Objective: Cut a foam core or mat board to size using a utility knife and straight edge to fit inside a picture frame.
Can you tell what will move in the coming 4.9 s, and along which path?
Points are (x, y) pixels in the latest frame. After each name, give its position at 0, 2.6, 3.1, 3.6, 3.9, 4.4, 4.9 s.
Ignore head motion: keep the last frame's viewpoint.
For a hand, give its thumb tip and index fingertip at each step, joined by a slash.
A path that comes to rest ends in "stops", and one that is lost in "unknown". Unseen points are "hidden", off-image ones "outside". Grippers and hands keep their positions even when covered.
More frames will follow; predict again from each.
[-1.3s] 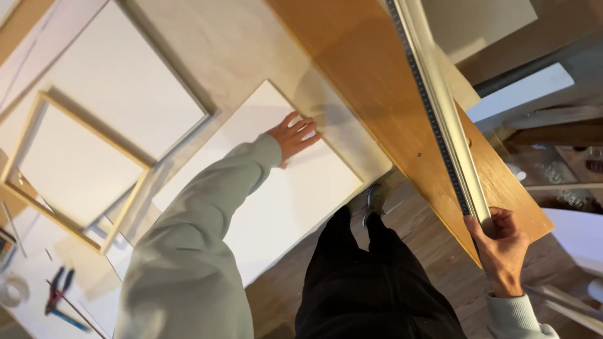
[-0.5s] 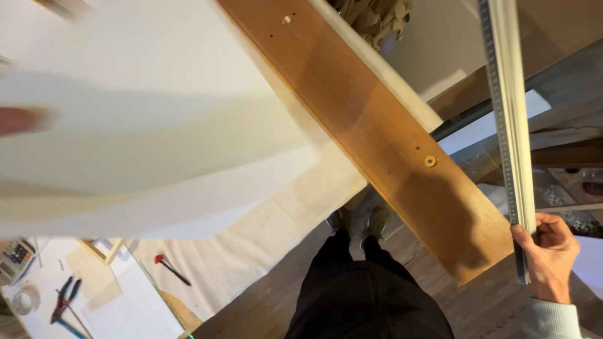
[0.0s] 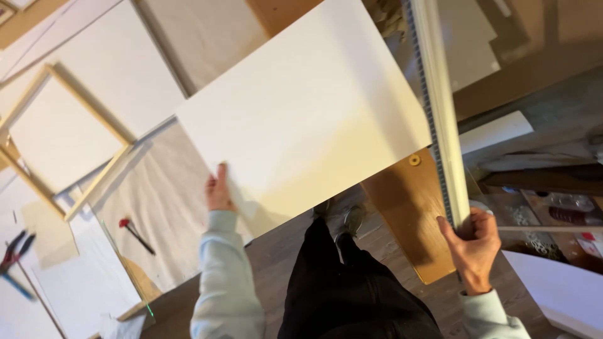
long metal straight edge ruler: (438, 118) hidden hidden hidden (361, 158) stops
left hand: (220, 166)/(221, 166) outside outside outside outside outside outside/(381, 313)

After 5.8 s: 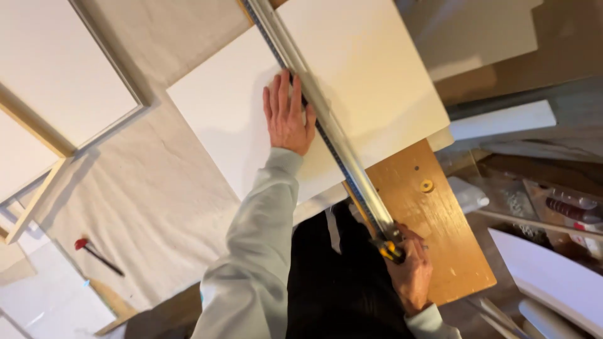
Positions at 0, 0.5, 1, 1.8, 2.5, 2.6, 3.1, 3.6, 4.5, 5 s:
long metal straight edge ruler: (316, 113) (320, 105) (327, 111) (331, 110) (336, 124) (335, 123) (326, 99) (331, 105) (333, 112) (333, 107)
yellow and black utility knife: (390, 250) (403, 244) (402, 232) (405, 225) (406, 225) (406, 225) (403, 227) (409, 233) (407, 225) (405, 225)
left hand: (309, 103)/(297, 74) (256, 130)/(223, 111) (255, 152)/(217, 138) (325, 73)/(301, 39) (325, 72)/(301, 46) (326, 72)/(301, 46) (322, 70)/(296, 33) (324, 71)/(299, 34) stops
right hand: (385, 251)/(397, 243) (393, 240)/(407, 238) (389, 226)/(404, 226) (390, 218)/(407, 220) (395, 224)/(409, 217) (394, 224)/(408, 217) (387, 222)/(403, 223) (390, 228)/(404, 226) (390, 221)/(405, 219) (390, 220)/(405, 221)

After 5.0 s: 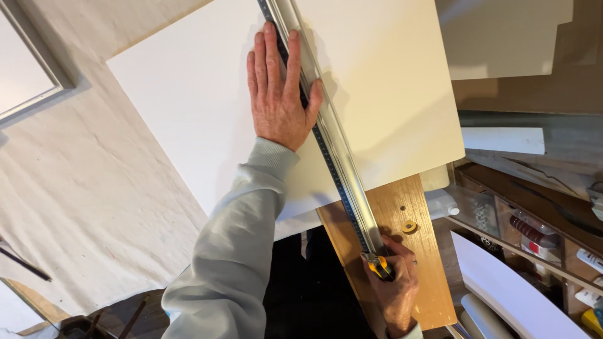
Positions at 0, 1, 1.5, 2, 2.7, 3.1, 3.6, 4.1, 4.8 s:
long metal straight edge ruler: (320, 118) (322, 124) (321, 119) (324, 116) (334, 127) stops
yellow and black utility knife: (379, 266) (380, 269) (379, 267) (380, 266) (311, 7) outside (295, 0) (314, 44) (359, 174)
left hand: (313, 82)/(291, 33) (316, 82)/(293, 36) (318, 83)/(299, 42) (331, 147)/(301, 51) (336, 145)/(300, 46) stops
right hand: (364, 257)/(380, 263) (366, 261)/(382, 263) (365, 261)/(382, 263) (367, 260)/(383, 262) (318, 48)/outside (309, 36)/outside (303, 44)/outside (328, 83)/(325, 34) (366, 204)/(369, 169)

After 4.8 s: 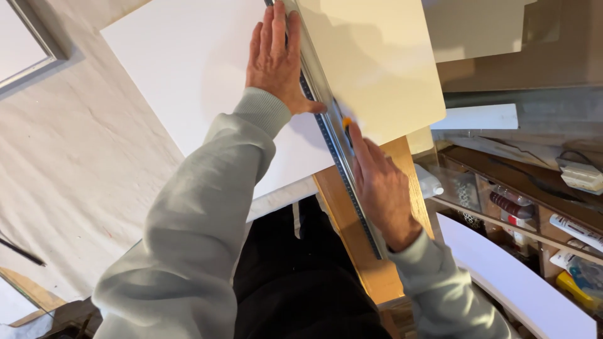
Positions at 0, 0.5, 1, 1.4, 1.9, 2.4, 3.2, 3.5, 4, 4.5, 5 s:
yellow and black utility knife: (349, 130) (392, 197) outside outside (299, 7) (343, 119) outside outside (310, 45) (370, 187) outside
right hand: (356, 159)/(357, 123) (387, 216)/(394, 182) outside (296, 7)/outside (311, 45)/outside (352, 149)/(351, 111) (308, 12)/outside outside (326, 79)/(318, 30) (382, 217)/(379, 181) (322, 32)/outside

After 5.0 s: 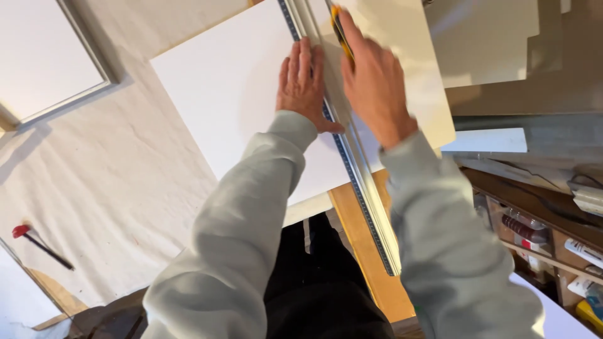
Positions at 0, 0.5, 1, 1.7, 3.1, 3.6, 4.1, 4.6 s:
white foam board offcut: hidden hidden hidden hidden (380, 66) (384, 60) (382, 63) (386, 48)
yellow and black utility knife: (339, 28) (316, 20) (366, 158) (462, 62) (432, 43) (457, 38) (454, 37) outside
right hand: (346, 62)/(348, 13) (325, 44)/outside (375, 185)/(372, 151) (449, 81)/(458, 69) (418, 63)/(433, 32) (431, 56)/(446, 42) (433, 56)/(444, 38) (324, 24)/outside

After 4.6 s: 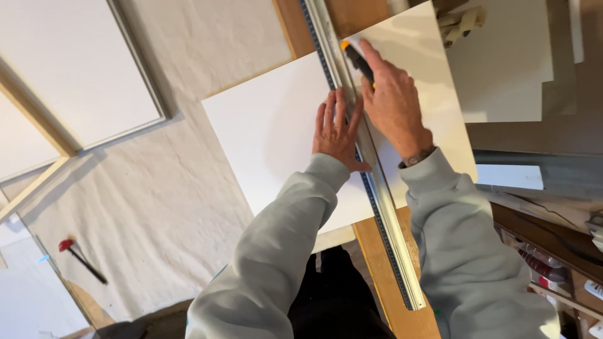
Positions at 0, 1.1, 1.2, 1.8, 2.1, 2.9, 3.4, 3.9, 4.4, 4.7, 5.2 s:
white foam board: (285, 146) (285, 146) (285, 146) (285, 146) (285, 146) (285, 146) (285, 146) (285, 146) (285, 146) (288, 155) (295, 153)
white foam board offcut: (415, 99) (415, 99) (415, 99) (472, 127) (486, 214) outside (303, 303) (302, 252) hidden hidden hidden
long metal straight edge ruler: (360, 146) (360, 146) (360, 146) (360, 146) (360, 146) (360, 146) (360, 146) (360, 146) (360, 146) (348, 156) (353, 124)
yellow and black utility knife: (357, 60) (505, 60) (506, 74) (559, 119) (579, 237) outside outside (315, 276) (337, 333) (394, 289) (397, 262)
left hand: (367, 172)/(358, 97) (371, 167)/(352, 94) (371, 168)/(351, 94) (365, 171)/(347, 97) (371, 177)/(353, 105) outside (277, 289)/(277, 275) (241, 297)/(247, 285) (233, 257)/(238, 241) (255, 162)/(230, 124) (277, 103)/(265, 64)
right hand: (363, 81)/(368, 36) (486, 86)/(500, 82) (477, 90)/(491, 80) (510, 141)/(526, 127) (527, 242)/(549, 234) outside outside (304, 265)/(310, 265) (321, 327)/(328, 322) (379, 297)/(410, 288) (390, 270)/(407, 257)

